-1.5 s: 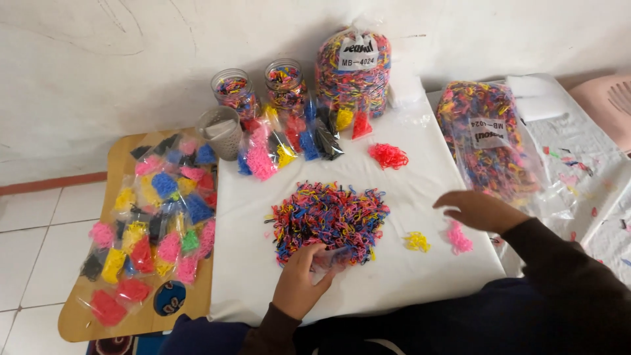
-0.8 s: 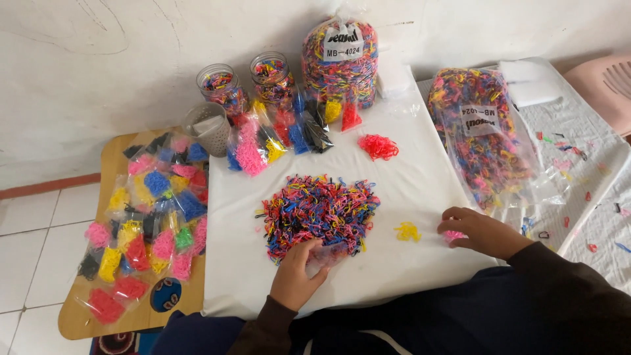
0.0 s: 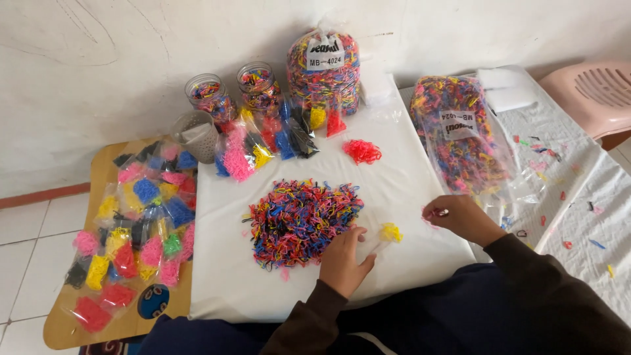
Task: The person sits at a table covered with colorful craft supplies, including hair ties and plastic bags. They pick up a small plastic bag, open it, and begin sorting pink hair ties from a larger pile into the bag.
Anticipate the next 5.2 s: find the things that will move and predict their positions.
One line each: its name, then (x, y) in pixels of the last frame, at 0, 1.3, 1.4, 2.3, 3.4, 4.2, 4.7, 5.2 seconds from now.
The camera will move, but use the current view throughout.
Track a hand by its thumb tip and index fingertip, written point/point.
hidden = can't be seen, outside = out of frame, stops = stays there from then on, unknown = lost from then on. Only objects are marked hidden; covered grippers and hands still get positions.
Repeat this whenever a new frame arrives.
small clear plastic bag: (369, 247) (392, 195) (393, 195) (393, 195) (386, 199) (369, 196) (384, 198) (308, 191)
bunch of pink hair ties: (439, 212) (414, 188) (416, 187) (387, 201) (384, 203) (370, 197) (379, 202) (310, 193)
single pink hair tie: hidden (436, 225) (436, 225) (436, 225) (436, 225) (418, 201) (403, 183) hidden
left hand: (372, 255)/(366, 233) (391, 208)/(386, 187) (393, 208)/(388, 187) (393, 208)/(386, 187) (392, 208)/(384, 186) (382, 200)/(365, 183) (391, 205)/(378, 186) (324, 197)/(305, 175)
right hand: (429, 218)/(425, 219) (413, 193)/(407, 186) (414, 193)/(409, 186) (415, 187)/(411, 180) (412, 188)/(402, 179) (429, 226)/(429, 220) (404, 186)/(404, 183) (394, 205)/(392, 198)

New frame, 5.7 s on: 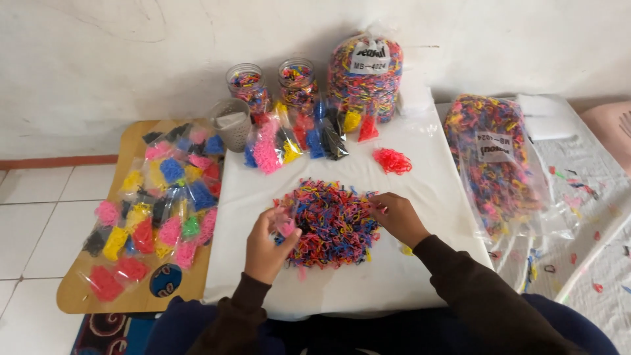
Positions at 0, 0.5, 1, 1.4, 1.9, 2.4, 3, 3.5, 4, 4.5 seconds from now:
small clear plastic bag: (285, 222) (298, 227) (301, 225) (299, 225) (308, 230) stops
bunch of pink hair ties: (286, 227) (297, 233) (297, 234) (294, 234) (300, 235) stops
left hand: (302, 231)/(282, 209) (309, 237)/(293, 215) (307, 238)/(296, 217) (304, 237)/(296, 218) (309, 238)/(299, 220) stops
right hand: (370, 212)/(369, 200) (354, 213)/(347, 202) (349, 201)/(348, 197) (345, 210)/(340, 209) (338, 223)/(338, 217) (331, 231)/(333, 225) (352, 216)/(345, 205) (348, 212)/(346, 206) (344, 216)/(343, 209) (342, 220)/(343, 213)

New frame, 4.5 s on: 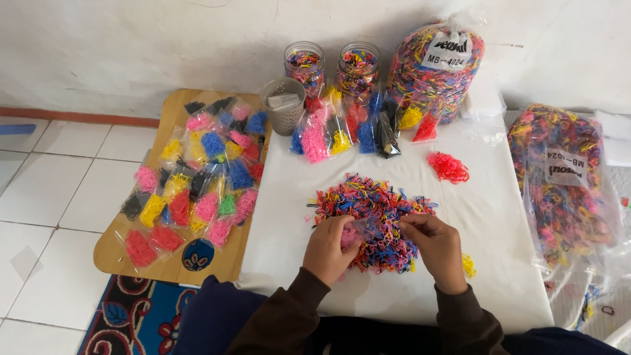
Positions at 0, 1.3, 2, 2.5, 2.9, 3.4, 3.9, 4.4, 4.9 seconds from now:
small clear plastic bag: (358, 232) (358, 227) (360, 226) (360, 228) (354, 226) (356, 227) (357, 227) (354, 226) (342, 214)
bunch of pink hair ties: (349, 237) (349, 233) (350, 232) (351, 234) (347, 232) (348, 233) (348, 233) (346, 232) (340, 219)
left hand: (357, 243)/(352, 219) (360, 240)/(352, 218) (358, 240)/(352, 217) (359, 240)/(352, 217) (357, 239)/(350, 216) (357, 240)/(350, 217) (357, 240)/(350, 217) (358, 239)/(350, 216) (356, 223)/(341, 201)
right hand: (400, 227)/(401, 219) (387, 232)/(387, 223) (400, 217)/(395, 213) (379, 223)/(378, 210) (376, 226)/(378, 219) (392, 217)/(387, 218) (394, 221)/(392, 218) (394, 220)/(389, 203) (382, 226)/(383, 220)

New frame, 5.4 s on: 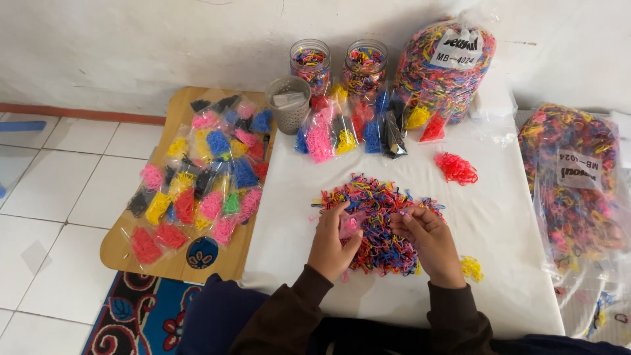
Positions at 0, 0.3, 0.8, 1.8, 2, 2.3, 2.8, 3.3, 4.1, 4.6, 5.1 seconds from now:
small clear plastic bag: (351, 223) (359, 226) (359, 225) (370, 224) (375, 225) (367, 225) (368, 223) (367, 223) (352, 210) (357, 215) (358, 215)
left hand: (360, 231)/(349, 202) (363, 235)/(356, 207) (366, 240)/(350, 205) (364, 239)/(360, 220) (367, 239)/(362, 221) (365, 238)/(360, 221) (365, 237)/(358, 220) (364, 237)/(357, 220) (356, 224)/(342, 208) (360, 229)/(349, 209) (360, 230)/(349, 209)
right hand: (405, 217)/(399, 212) (407, 220)/(398, 211) (412, 231)/(410, 222) (415, 219)/(417, 215) (404, 222)/(408, 218) (427, 212)/(425, 203) (397, 221)/(396, 216) (410, 220)/(408, 210) (390, 229)/(384, 221) (391, 227)/(387, 222) (417, 216)/(413, 207)

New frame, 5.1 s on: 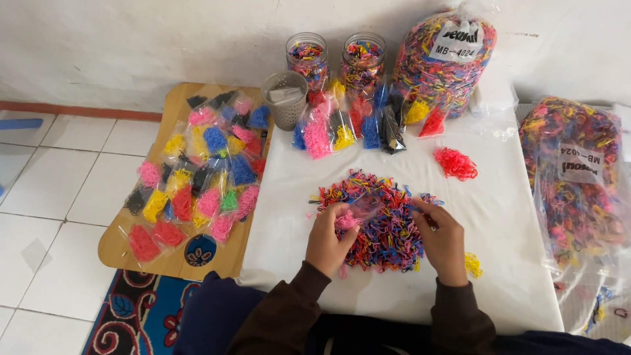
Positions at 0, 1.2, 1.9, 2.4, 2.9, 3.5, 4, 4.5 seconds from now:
small clear plastic bag: (356, 212) (361, 216) (372, 224) (370, 223) (376, 238) stops
bunch of pink hair ties: (346, 220) (350, 222) (360, 227) (359, 227) (365, 242) stops
left hand: (357, 227)/(347, 206) (358, 231)/(351, 209) (359, 235)/(360, 214) (357, 234)/(359, 212) (374, 250)/(375, 232) (376, 253)/(372, 235) (378, 250)/(374, 232) (377, 256)/(375, 233)
right hand: (415, 212)/(411, 204) (409, 215)/(406, 212) (397, 223)/(400, 220) (407, 222)/(402, 215) (400, 236)/(388, 240) (381, 250)/(374, 240) (383, 247)/(389, 248) (389, 239)/(394, 238)

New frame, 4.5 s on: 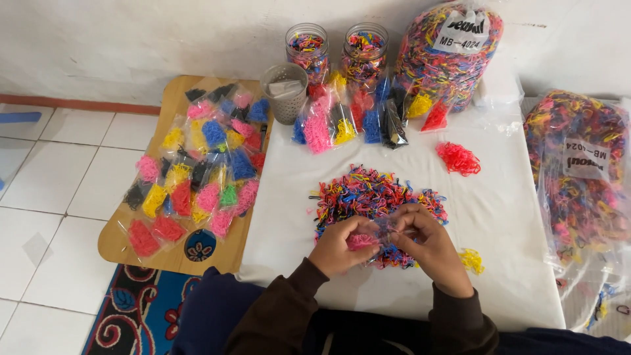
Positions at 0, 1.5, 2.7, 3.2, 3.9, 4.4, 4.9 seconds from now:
small clear plastic bag: (373, 235) (367, 229) (364, 230) (346, 211) (343, 204) (368, 216) (350, 213)
bunch of pink hair ties: (361, 241) (350, 233) (347, 235) (342, 221) (340, 215) (356, 228) (346, 220)
left hand: (377, 253)/(375, 230) (369, 229)/(366, 232) (367, 230)/(362, 231) (348, 211)/(347, 204) (353, 221)/(341, 195) (367, 233)/(363, 204) (356, 227)/(347, 200)
right hand: (390, 236)/(395, 235) (379, 238)/(380, 235) (373, 240)/(381, 240) (412, 221)/(411, 211) (394, 214)/(394, 212) (405, 208)/(406, 204) (417, 228)/(404, 222)

